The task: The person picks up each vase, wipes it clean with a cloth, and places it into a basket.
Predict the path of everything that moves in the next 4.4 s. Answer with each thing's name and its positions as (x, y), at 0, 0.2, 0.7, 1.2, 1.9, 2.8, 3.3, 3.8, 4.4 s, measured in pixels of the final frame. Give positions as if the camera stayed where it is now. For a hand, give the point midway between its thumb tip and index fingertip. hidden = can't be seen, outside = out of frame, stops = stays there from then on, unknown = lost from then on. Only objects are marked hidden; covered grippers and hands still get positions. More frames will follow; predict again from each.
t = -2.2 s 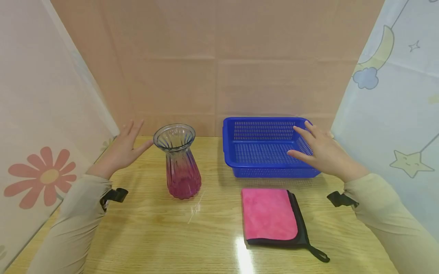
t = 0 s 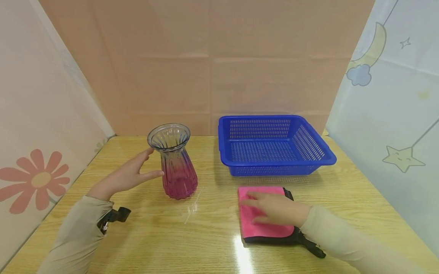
pink cloth with black trim: (268, 215) (268, 215) (266, 215) (266, 215) (264, 211) (253, 204) (246, 198) (237, 193) (227, 187)
right hand: (249, 215) (248, 218) (246, 220) (249, 220) (250, 204) (249, 196) (248, 192) (244, 187) (235, 181)

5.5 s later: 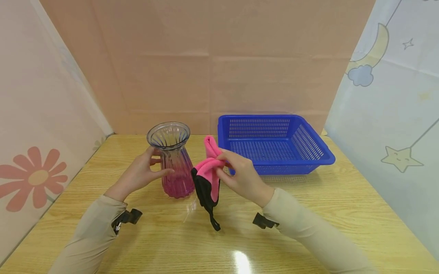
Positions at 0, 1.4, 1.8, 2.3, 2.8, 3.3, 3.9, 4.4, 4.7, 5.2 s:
pink cloth with black trim: (208, 173) (195, 158) (191, 156) (190, 156) (190, 157) (190, 158) (186, 168) (188, 172) (189, 174) (191, 177)
right hand: (219, 167) (204, 150) (199, 148) (196, 148) (195, 149) (194, 150) (189, 159) (190, 163) (191, 165) (193, 169)

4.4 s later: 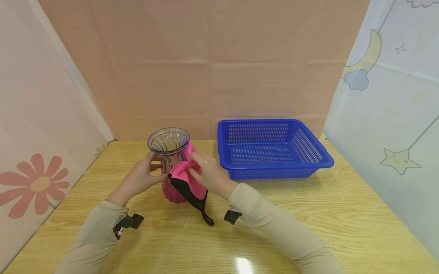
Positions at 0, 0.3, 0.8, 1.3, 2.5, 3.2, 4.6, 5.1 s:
pink cloth with black trim: (188, 177) (189, 179) (191, 182) (191, 182) (187, 166) (189, 160) (186, 175) (189, 180)
right hand: (190, 168) (191, 170) (193, 174) (193, 175) (192, 156) (195, 150) (188, 165) (191, 171)

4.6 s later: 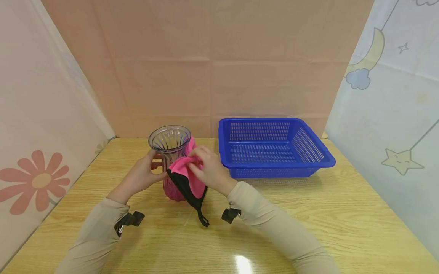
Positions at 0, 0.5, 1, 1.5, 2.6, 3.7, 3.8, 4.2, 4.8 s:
pink cloth with black trim: (187, 173) (190, 179) (193, 183) (195, 185) (187, 174) (189, 163) (190, 162) stops
right hand: (190, 163) (192, 170) (194, 173) (195, 176) (191, 165) (195, 152) stops

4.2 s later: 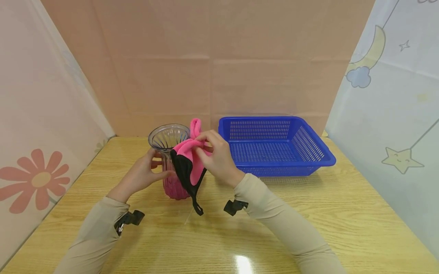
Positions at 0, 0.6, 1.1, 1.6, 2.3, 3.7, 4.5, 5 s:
pink cloth with black trim: (191, 156) (190, 158) (189, 163) (187, 168) (188, 175) (191, 177) (189, 164) (191, 161)
right hand: (197, 146) (196, 148) (194, 152) (190, 158) (192, 165) (194, 168) (193, 153) (195, 151)

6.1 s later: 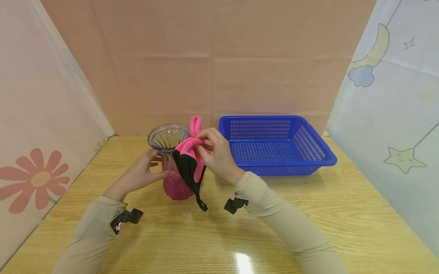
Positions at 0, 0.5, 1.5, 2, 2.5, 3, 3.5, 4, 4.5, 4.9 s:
pink cloth with black trim: (191, 154) (191, 158) (188, 169) (190, 174) (192, 178) (194, 181) (193, 180) (189, 174) (188, 169) (188, 166)
right hand: (197, 143) (196, 148) (190, 159) (192, 164) (194, 169) (195, 171) (194, 170) (192, 164) (190, 159) (190, 155)

